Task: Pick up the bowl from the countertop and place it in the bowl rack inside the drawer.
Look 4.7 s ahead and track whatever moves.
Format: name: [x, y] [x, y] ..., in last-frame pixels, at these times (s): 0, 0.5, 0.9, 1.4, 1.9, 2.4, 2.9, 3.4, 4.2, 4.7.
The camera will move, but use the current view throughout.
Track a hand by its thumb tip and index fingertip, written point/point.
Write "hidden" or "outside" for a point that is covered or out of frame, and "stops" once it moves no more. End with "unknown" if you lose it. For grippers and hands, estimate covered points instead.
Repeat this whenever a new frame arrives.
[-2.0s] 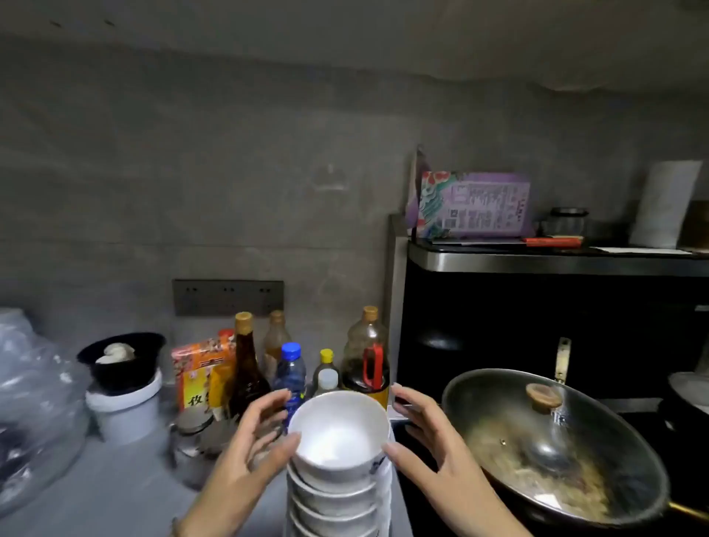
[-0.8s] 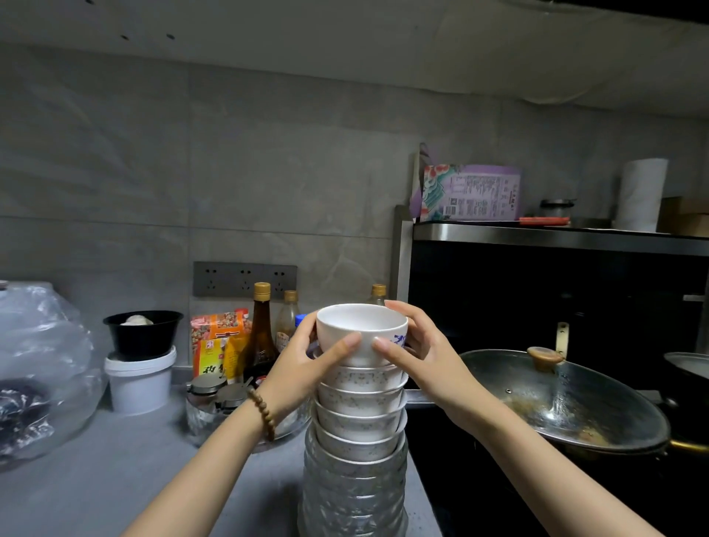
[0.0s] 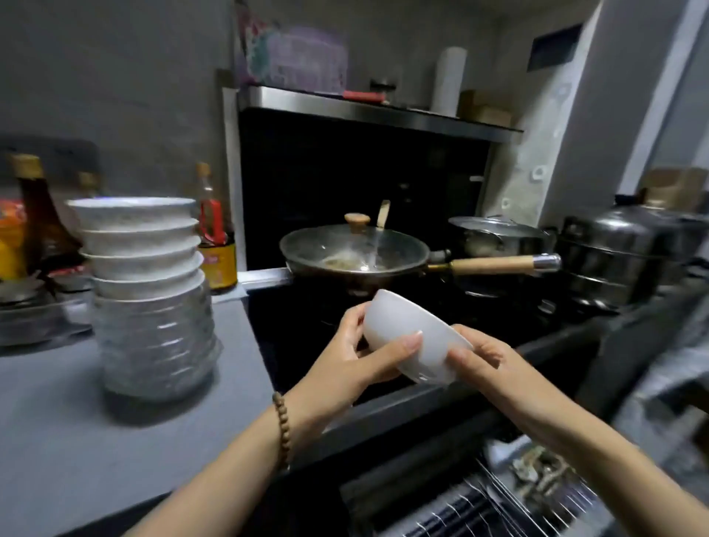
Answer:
white bowl with blue pattern: [412, 338] [478, 483] [457, 491] [454, 498] [452, 496] [459, 486] stops
white bowl with faint floral trim: [135, 216] [135, 216] [135, 216] [135, 216] [135, 216] [135, 216] [135, 216] [135, 216] [123, 212] [117, 206]
left hand: [419, 345]/[392, 305] [499, 464]/[471, 464] [466, 471]/[452, 474] [461, 471]/[436, 465] [462, 470]/[440, 471] [475, 463]/[465, 459] [456, 326]/[447, 300] [192, 188]/[177, 157] [117, 214]/[104, 190] [112, 206]/[101, 182]
right hand: [449, 354]/[414, 341] [502, 483]/[509, 503] [476, 481]/[492, 486] [467, 480]/[485, 484] [466, 479]/[482, 485] [513, 449]/[508, 440] [511, 333]/[503, 299] [282, 212]/[300, 173] [146, 222]/[148, 208] [146, 213]/[154, 207]

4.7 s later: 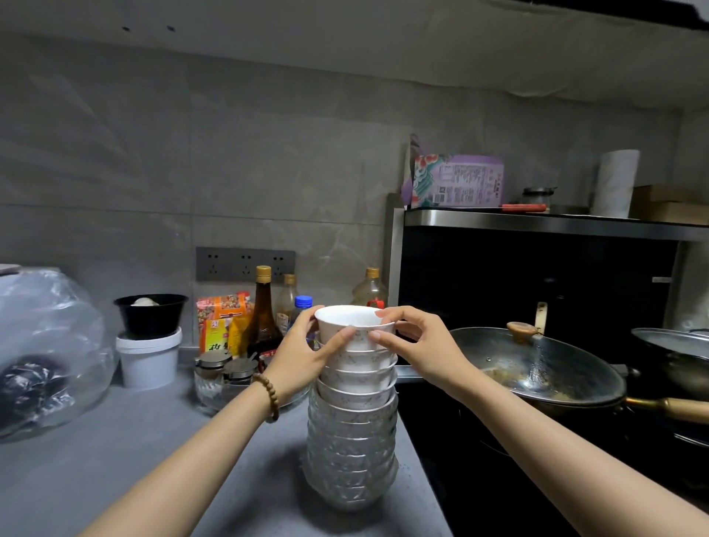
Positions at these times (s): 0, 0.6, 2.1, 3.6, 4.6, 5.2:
white bowl with faint floral trim: [354, 329] [495, 328] outside outside stops
left hand: [351, 329]/[336, 304] [514, 326]/[479, 281] outside outside [369, 339]/[344, 299] [346, 350]/[336, 330]
right hand: [369, 333]/[375, 328] [547, 337]/[539, 348] outside outside [416, 356]/[420, 312] [367, 362]/[368, 355]

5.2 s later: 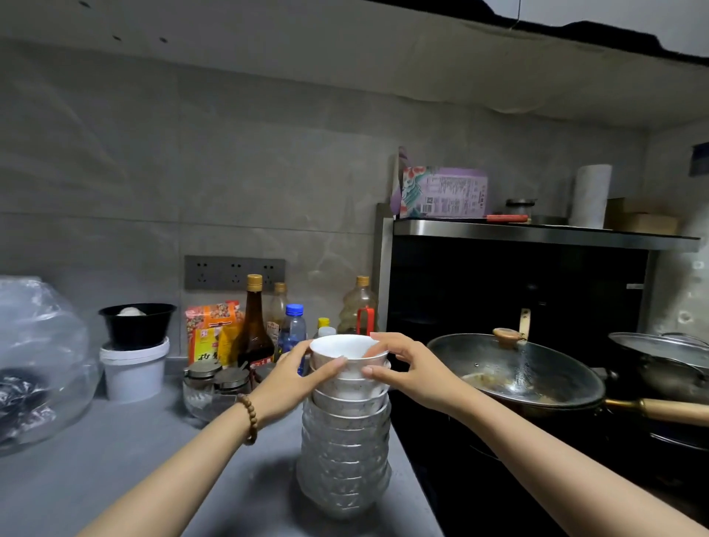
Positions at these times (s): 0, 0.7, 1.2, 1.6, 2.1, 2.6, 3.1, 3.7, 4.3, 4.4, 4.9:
white bowl with faint floral trim: [348, 357] [397, 315] [632, 478] outside outside outside outside outside outside stops
left hand: [341, 358]/[330, 338] [394, 315]/[373, 275] [655, 481]/[608, 447] outside outside outside outside outside outside outside [504, 362]/[480, 318]
right hand: [361, 369]/[361, 362] [419, 320]/[419, 327] [691, 497]/[648, 505] outside outside outside outside outside outside outside [584, 394]/[576, 348]

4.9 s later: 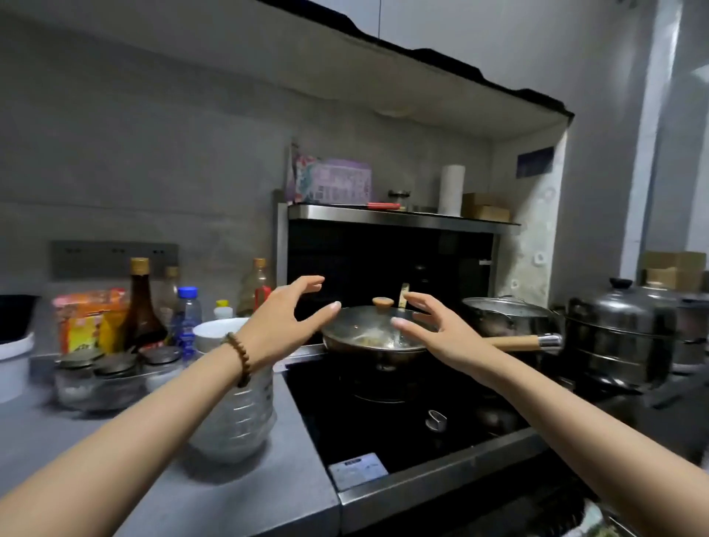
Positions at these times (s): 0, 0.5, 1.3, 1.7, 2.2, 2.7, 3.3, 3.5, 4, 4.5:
white bowl with faint floral trim: [225, 335] [225, 335] [231, 338] [244, 297] [364, 318] [496, 475] outside outside outside outside
left hand: [336, 303]/[327, 274] [209, 318]/[198, 296] [214, 331]/[213, 318] [230, 295]/[222, 266] [364, 318]/[349, 306] [502, 461]/[495, 488] outside outside outside outside
right hand: [392, 321]/[397, 294] [259, 324]/[273, 295] [234, 342]/[243, 342] [254, 294]/[255, 302] [387, 319]/[373, 332] [518, 483]/[508, 497] outside outside outside outside

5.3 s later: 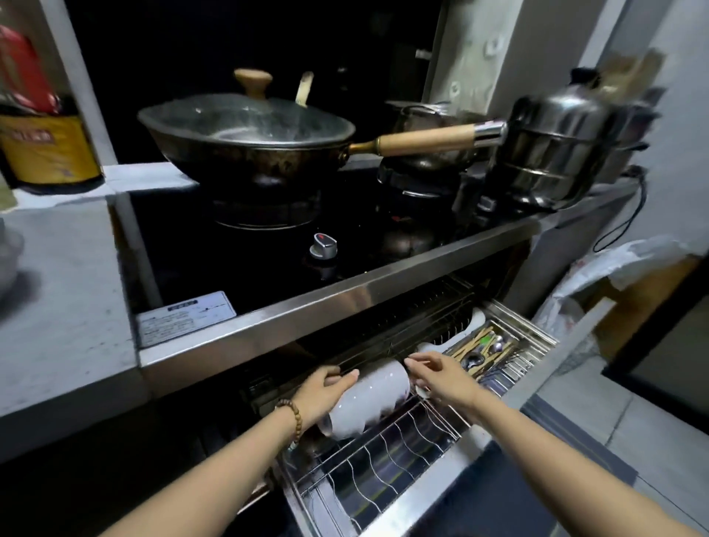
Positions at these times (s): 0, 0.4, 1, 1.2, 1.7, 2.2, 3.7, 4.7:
white bowl with faint floral trim: outside outside outside outside outside outside [341, 406] [327, 422]
left hand: [358, 373]/[344, 373] [364, 278]/[352, 240] outside outside outside outside [350, 383]/[350, 406] [325, 396]/[327, 417]
right hand: [404, 363]/[405, 361] [431, 276]/[432, 248] outside outside outside outside [350, 400]/[373, 427] [336, 412]/[344, 414]

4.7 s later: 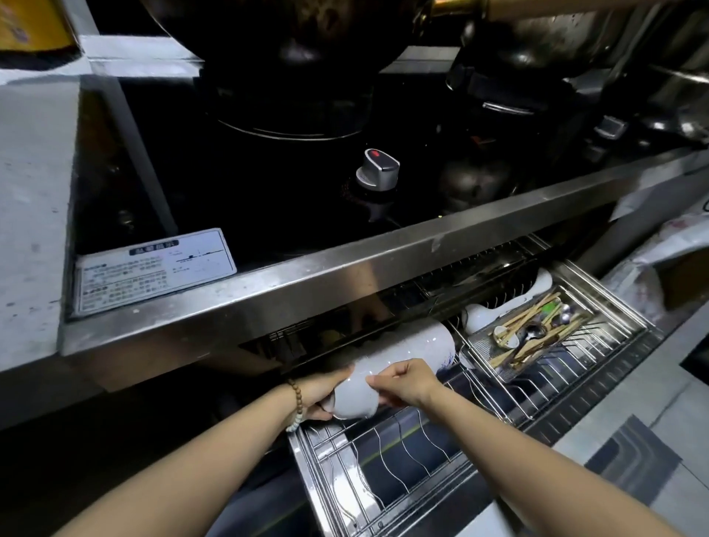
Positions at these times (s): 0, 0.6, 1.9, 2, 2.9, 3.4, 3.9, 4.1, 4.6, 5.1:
white bowl with faint floral trim: [354, 390] [357, 389] [329, 476] stops
white bowl with faint floral trim: outside outside outside outside outside hidden hidden hidden hidden [405, 417]
left hand: [354, 362]/[354, 384] [355, 365]/[337, 393] [451, 138]/[395, 21] unknown
right hand: [366, 382]/[377, 387] [367, 383]/[380, 386] [586, 209]/[585, 139] [542, 116]/[549, 28] unknown

